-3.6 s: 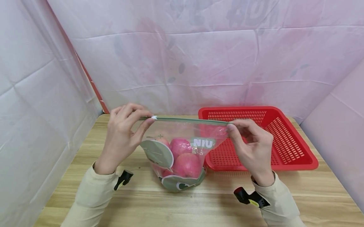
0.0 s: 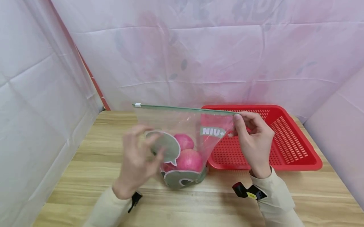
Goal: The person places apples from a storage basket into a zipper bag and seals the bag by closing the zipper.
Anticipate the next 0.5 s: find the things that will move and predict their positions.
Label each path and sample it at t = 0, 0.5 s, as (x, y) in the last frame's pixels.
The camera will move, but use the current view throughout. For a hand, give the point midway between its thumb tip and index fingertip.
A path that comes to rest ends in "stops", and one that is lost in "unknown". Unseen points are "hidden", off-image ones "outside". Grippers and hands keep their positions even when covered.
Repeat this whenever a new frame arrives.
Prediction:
left hand: (167, 140) (193, 154)

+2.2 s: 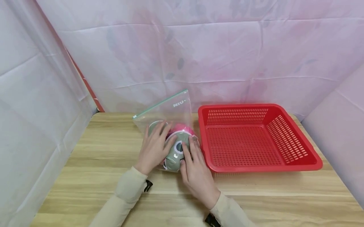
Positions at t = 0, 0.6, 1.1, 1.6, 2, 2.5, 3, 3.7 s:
left hand: (181, 132) (183, 137) (184, 139) (185, 143) (187, 141) (180, 138) (167, 141) (158, 153)

